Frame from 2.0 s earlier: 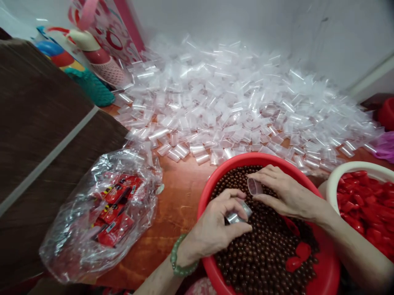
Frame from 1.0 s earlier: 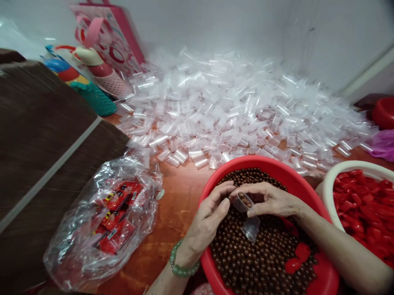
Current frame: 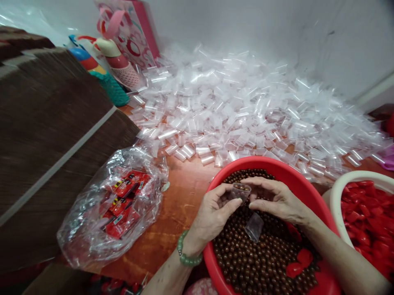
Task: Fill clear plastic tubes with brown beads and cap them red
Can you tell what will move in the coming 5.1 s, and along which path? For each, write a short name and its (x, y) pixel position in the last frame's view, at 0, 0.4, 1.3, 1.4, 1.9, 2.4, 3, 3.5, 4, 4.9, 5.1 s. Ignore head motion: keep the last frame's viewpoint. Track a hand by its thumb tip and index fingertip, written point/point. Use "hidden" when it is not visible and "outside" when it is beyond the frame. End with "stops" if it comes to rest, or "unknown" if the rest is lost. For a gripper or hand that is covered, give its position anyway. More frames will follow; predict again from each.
clear plastic tube: (239, 193) (239, 197) (238, 198) (236, 198) (240, 194) (241, 195) (234, 192) (240, 198) (237, 200) (227, 194) (230, 196)
red plastic cap: hidden hidden hidden hidden hidden hidden (278, 213) (278, 212) (278, 210) (241, 201) (242, 201)
left hand: (245, 201)/(246, 193) (248, 205)/(247, 192) (246, 205)/(251, 190) (244, 202)/(248, 189) (238, 193)/(248, 189) (248, 209)/(253, 190) (243, 198)/(244, 194) (250, 204)/(250, 197) (249, 207)/(248, 201) (244, 198)/(238, 193) (243, 200)/(241, 194)
right hand: (250, 205)/(239, 184) (248, 204)/(238, 188) (244, 214)/(232, 185) (244, 216)/(232, 184) (247, 199)/(235, 181) (250, 198)/(239, 180) (280, 181)/(272, 173) (279, 214)/(286, 219) (277, 213)/(275, 208) (249, 211)/(238, 194) (254, 208)/(238, 193)

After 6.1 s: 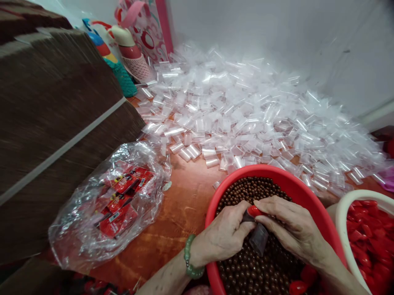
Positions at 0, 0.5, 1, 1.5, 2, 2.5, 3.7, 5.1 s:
clear plastic tube: (248, 217) (243, 212) (245, 220) (259, 233) hidden hidden hidden hidden
clear plastic tube: (259, 239) (259, 239) (259, 239) (259, 239) (259, 239) (260, 237) (260, 231) (251, 221)
red plastic cap: (255, 211) (243, 201) (243, 212) (275, 239) hidden hidden hidden hidden
left hand: (253, 225)/(259, 221) (261, 218)/(261, 220) (267, 230)/(266, 228) (255, 195)/(271, 206) unknown
right hand: (259, 219)/(254, 212) (237, 231)/(247, 196) (243, 230)/(244, 202) (255, 238)/(252, 207) (305, 282)/(289, 264) (277, 261)/(266, 246) (269, 262)/(250, 230) (289, 268)/(281, 249)

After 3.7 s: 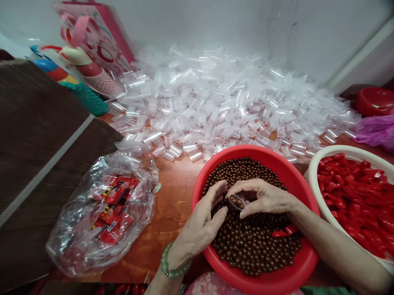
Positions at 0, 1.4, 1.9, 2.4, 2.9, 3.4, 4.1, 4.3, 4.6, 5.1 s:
clear plastic tube: (238, 202) (229, 196) (228, 196) (220, 199) (220, 200) (226, 201) (226, 202) (224, 201) (220, 200) (220, 199)
red plastic cap: (280, 234) hidden (260, 199) (231, 192) (230, 198) (219, 184) (221, 190) (221, 190) (214, 191) (211, 191)
left hand: (226, 208)/(226, 182) (236, 207)/(234, 191) (236, 203)/(236, 192) (238, 203)/(227, 197) (234, 204)/(230, 196) (232, 205)/(236, 195) (234, 204)/(232, 208) (233, 202)/(234, 204) (227, 196)/(241, 195) (226, 198)/(234, 198)
right hand: (241, 221)/(227, 203) (272, 226)/(263, 214) (257, 191)/(255, 187) (233, 178)/(233, 177) (238, 204)/(220, 189) (225, 184)/(223, 182) (228, 198)/(222, 195) (218, 221)/(218, 189) (220, 210)/(216, 186) (218, 210)/(213, 185)

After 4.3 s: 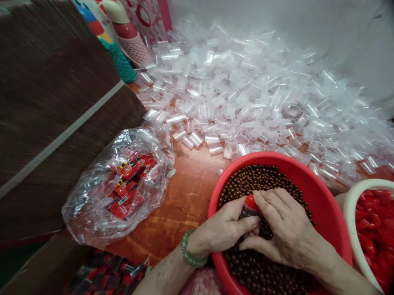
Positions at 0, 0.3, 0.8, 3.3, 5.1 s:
handful of red caps: hidden hidden hidden outside (281, 192)
left hand: (267, 220)/(263, 220) (270, 217)/(276, 215) (267, 218)/(267, 215) (213, 149)/(218, 145) (238, 217)/(243, 198)
right hand: (242, 234)/(248, 199) (244, 222)/(246, 195) (241, 220)/(243, 192) (380, 238)/(380, 213) (371, 237)/(365, 227)

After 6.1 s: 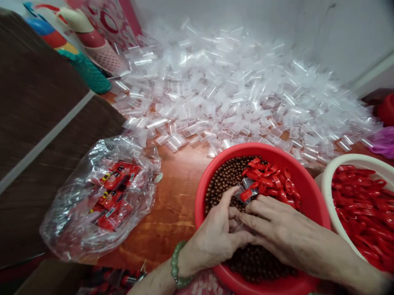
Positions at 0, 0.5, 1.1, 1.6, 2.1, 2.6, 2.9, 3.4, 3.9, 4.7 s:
clear plastic tube: (238, 225) (270, 224) (246, 227) (254, 231) (249, 222) (252, 230) (249, 220) (238, 209) stops
red plastic cap: hidden hidden hidden hidden hidden hidden hidden (251, 189) (244, 195) (240, 203)
left hand: (255, 240)/(242, 189) (249, 227)/(248, 198) (237, 210)/(241, 193) (253, 241)/(256, 208) (253, 231)/(258, 212) (256, 238)/(263, 234) (253, 228)/(262, 223) (245, 213)/(247, 210) (246, 215)/(247, 218) (247, 213)/(248, 212)
right hand: (256, 233)/(234, 218) (282, 231)/(273, 230) (248, 237)/(241, 226) (258, 255)/(243, 236) (260, 229)/(261, 224) (257, 239)/(259, 239) (267, 266)/(278, 254) (251, 192)/(242, 189) (246, 198)/(235, 190) (243, 223)/(234, 202)

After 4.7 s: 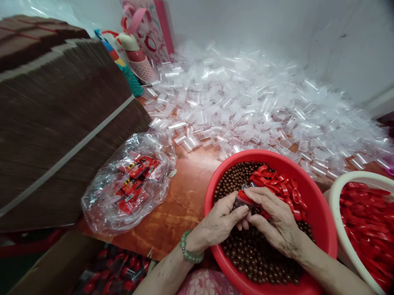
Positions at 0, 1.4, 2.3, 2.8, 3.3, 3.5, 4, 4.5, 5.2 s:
red plastic cap: (247, 197) (249, 199) (239, 196) hidden hidden hidden hidden hidden hidden
clear plastic tube: (248, 191) (248, 191) (248, 191) (248, 191) (249, 191) (252, 192) (247, 195) (240, 199) (240, 200)
right hand: (249, 216)/(242, 196) (257, 199)/(257, 177) (237, 215)/(237, 186) (258, 191)/(251, 182) (244, 198)/(243, 185) (245, 201)/(245, 190) (246, 208)/(235, 203) (235, 217)/(230, 197) (241, 215)/(239, 195)

